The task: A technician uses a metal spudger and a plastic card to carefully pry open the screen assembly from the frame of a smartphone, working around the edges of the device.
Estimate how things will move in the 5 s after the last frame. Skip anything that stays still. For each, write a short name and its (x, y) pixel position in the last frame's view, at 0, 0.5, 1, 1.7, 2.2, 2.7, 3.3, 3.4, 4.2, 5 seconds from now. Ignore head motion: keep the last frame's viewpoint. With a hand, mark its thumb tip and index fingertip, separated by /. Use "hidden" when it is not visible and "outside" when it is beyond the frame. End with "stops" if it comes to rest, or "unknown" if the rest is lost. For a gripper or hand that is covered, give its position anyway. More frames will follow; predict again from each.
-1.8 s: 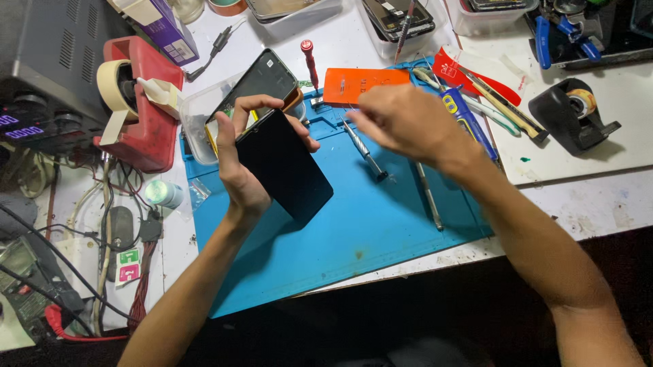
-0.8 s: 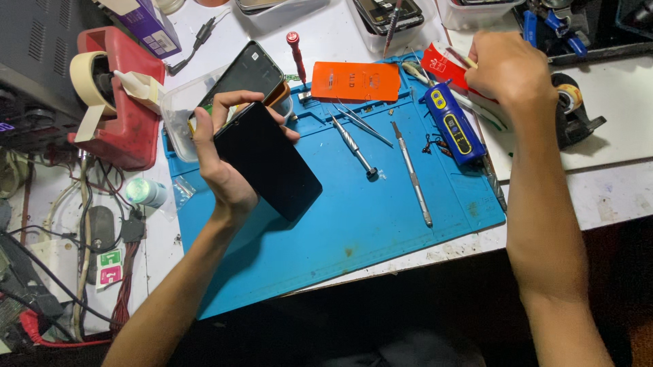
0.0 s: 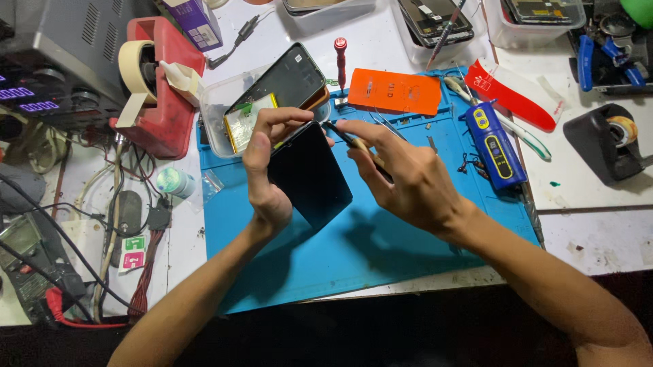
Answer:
black smartphone: (310, 175) (312, 176) (313, 176) (311, 173) (309, 171) (302, 161) (299, 164) (298, 165) (301, 166) (305, 167)
cream-handled utility knife: (363, 152) (365, 156) (368, 167) (370, 178) (374, 186) (386, 169) (350, 153) (348, 153) (351, 149) (359, 157)
left hand: (261, 136)/(307, 119) (260, 138)/(308, 122) (262, 141)/(308, 124) (257, 131)/(304, 119) (255, 122)/(296, 115) (253, 113)/(286, 99) (245, 122)/(287, 106) (243, 123)/(285, 107) (243, 126)/(288, 111) (257, 132)/(297, 118)
right hand: (352, 159)/(345, 129) (354, 158)/(340, 132) (352, 164)/(340, 141) (356, 177)/(340, 154) (364, 190)/(350, 173) (372, 174)/(351, 157) (339, 153)/(316, 126) (337, 151)/(315, 124) (335, 148)/(313, 118) (342, 152)/(324, 121)

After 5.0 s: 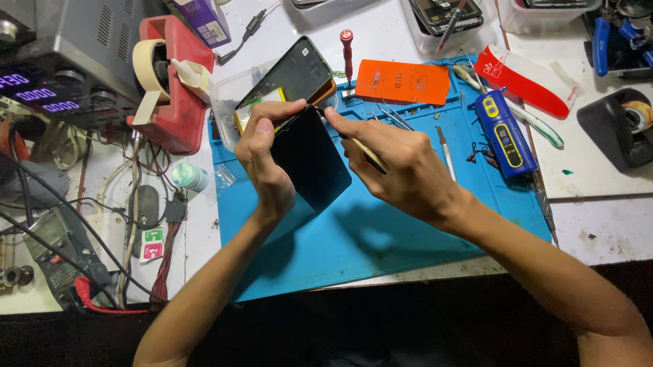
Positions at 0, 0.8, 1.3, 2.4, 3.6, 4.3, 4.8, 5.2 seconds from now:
cream-handled utility knife: (361, 148) (368, 166) (376, 182) (369, 146) (373, 167) (385, 151) (366, 148) (370, 154)
left hand: (263, 126)/(302, 111) (249, 119)/(292, 103) (248, 122)/(284, 107) (261, 131)/(310, 110) (246, 123)/(294, 104) (248, 125)/(291, 103) (259, 137)/(304, 114) (258, 136)/(307, 117)
right hand: (347, 144)/(328, 114) (358, 167)/(337, 149) (372, 190)/(359, 187) (357, 147)/(337, 117) (365, 183)/(343, 150) (375, 161)/(349, 129) (354, 151)/(340, 120) (358, 150)/(339, 123)

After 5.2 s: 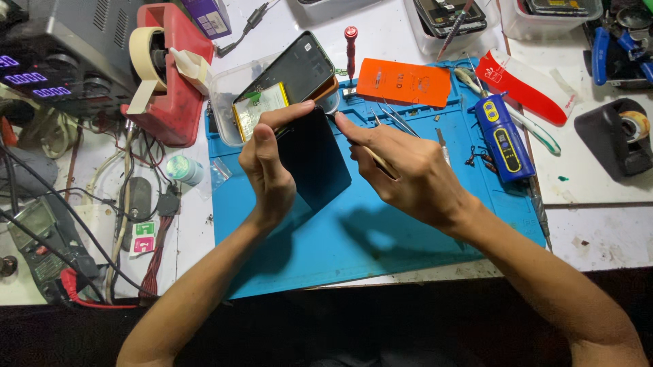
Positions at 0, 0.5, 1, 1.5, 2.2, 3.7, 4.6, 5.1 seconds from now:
black smartphone: (313, 159) (307, 155) (305, 154) (304, 156) (313, 159) (322, 184) (325, 111) (304, 135)
cream-handled utility knife: (370, 153) (373, 170) (381, 184) (387, 161) (400, 178) (394, 189) stops
left hand: (258, 130)/(308, 112) (245, 123)/(293, 102) (230, 118)/(285, 93) (254, 119)/(292, 93) (273, 125)/(302, 94) (266, 110)/(335, 112) (213, 107)/(291, 58) (295, 118)/(323, 86)
right hand: (358, 148)/(341, 120) (362, 171)/(339, 137) (379, 190)/(356, 184) (382, 165)/(366, 150) (356, 150)/(350, 131) (358, 135)/(360, 170) (389, 107)/(378, 99) (347, 170)/(352, 158)

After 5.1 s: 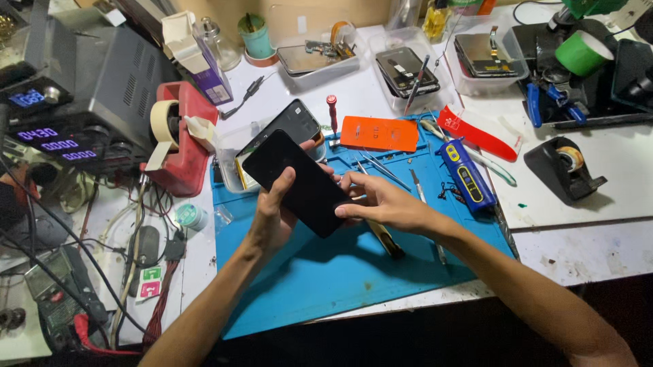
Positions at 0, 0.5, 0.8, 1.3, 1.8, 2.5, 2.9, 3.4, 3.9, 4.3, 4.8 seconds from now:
black smartphone: (298, 182) (290, 189) (295, 192) (299, 192) (296, 192) (290, 193) (288, 195) (288, 194) (273, 181) (273, 181) (303, 174)
red and white plastic card: (477, 133) (477, 133) (477, 133) (477, 133) (491, 138) (485, 120) (420, 128) (358, 158) (363, 159) (373, 154) (403, 125)
left hand: (290, 170)/(312, 143) (280, 167)/(310, 162) (290, 173)/(316, 165) (300, 175)/(320, 167) (301, 176)/(316, 166) (291, 177)/(308, 166) (268, 172)/(307, 164) (275, 177)/(304, 162) (229, 176)/(256, 149) (228, 171)/(256, 150) (288, 178)/(284, 156)
right hand: (336, 210)/(339, 200) (411, 124)/(429, 136) (424, 123)/(426, 116) (471, 124)/(472, 123) (481, 150)/(490, 125) (506, 98)/(505, 96) (470, 88)/(475, 81) (343, 190)/(338, 174) (362, 166)/(347, 167) (353, 176)/(339, 175) (369, 156)/(368, 141)

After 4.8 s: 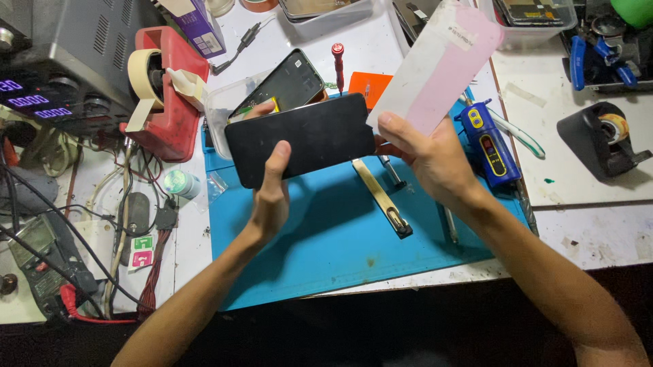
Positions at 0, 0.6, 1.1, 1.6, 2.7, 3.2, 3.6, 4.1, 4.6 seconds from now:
black smartphone: (300, 140) (339, 183) (326, 203) stops
red and white plastic card: (436, 71) (420, 68) (387, 87) (374, 70) (406, 65) (389, 76) (369, 87) (367, 94) (378, 103)
left hand: (281, 144)/(277, 118) (293, 141)/(342, 164) (330, 148)/(364, 191) (329, 145)/(368, 185) (325, 146)/(361, 184) (331, 149)/(363, 184) (325, 150)/(356, 184) (327, 153)/(364, 183) (323, 160)/(360, 198)
right hand: (378, 119)/(377, 102) (384, 130)/(379, 96) (360, 143)/(360, 129) (368, 130)/(371, 114) (399, 99)/(398, 83) (356, 144)/(353, 125) stops

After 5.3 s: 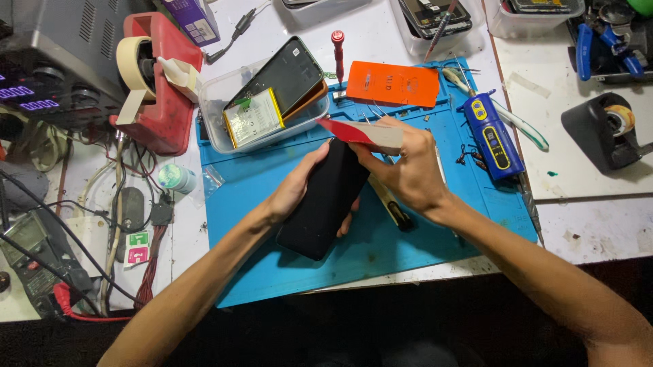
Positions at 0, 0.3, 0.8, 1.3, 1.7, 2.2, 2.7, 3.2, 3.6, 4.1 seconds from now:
black smartphone: (323, 199) (325, 200) (328, 196) (329, 200) (327, 187) (313, 178) (321, 186) (307, 174) (302, 165) (303, 165)
cream-handled utility knife: (388, 199) (388, 199) (388, 199) (388, 199) (388, 199) (388, 199) (379, 165) (371, 153) (364, 164) (366, 160)
red and white plastic card: (362, 135) (363, 139) (386, 91) (393, 81) (413, 62) (383, 79) stops
left hand: (325, 148)/(360, 203) (330, 150)/(361, 203) (322, 145)/(367, 183) (335, 157)/(372, 183) (325, 135)/(366, 170) (287, 124)/(343, 146) (297, 128)/(351, 149) (304, 147)/(309, 107) (290, 153)/(286, 110) (290, 151)/(288, 111)
right hand: (355, 143)/(349, 144) (352, 142)/(353, 152) (358, 132)/(353, 123) (357, 142)/(357, 129) (369, 121)/(368, 100) (390, 111)/(406, 78) (366, 168)/(362, 149) (365, 148)/(354, 116) (344, 164)/(327, 133) (345, 165)/(329, 131)

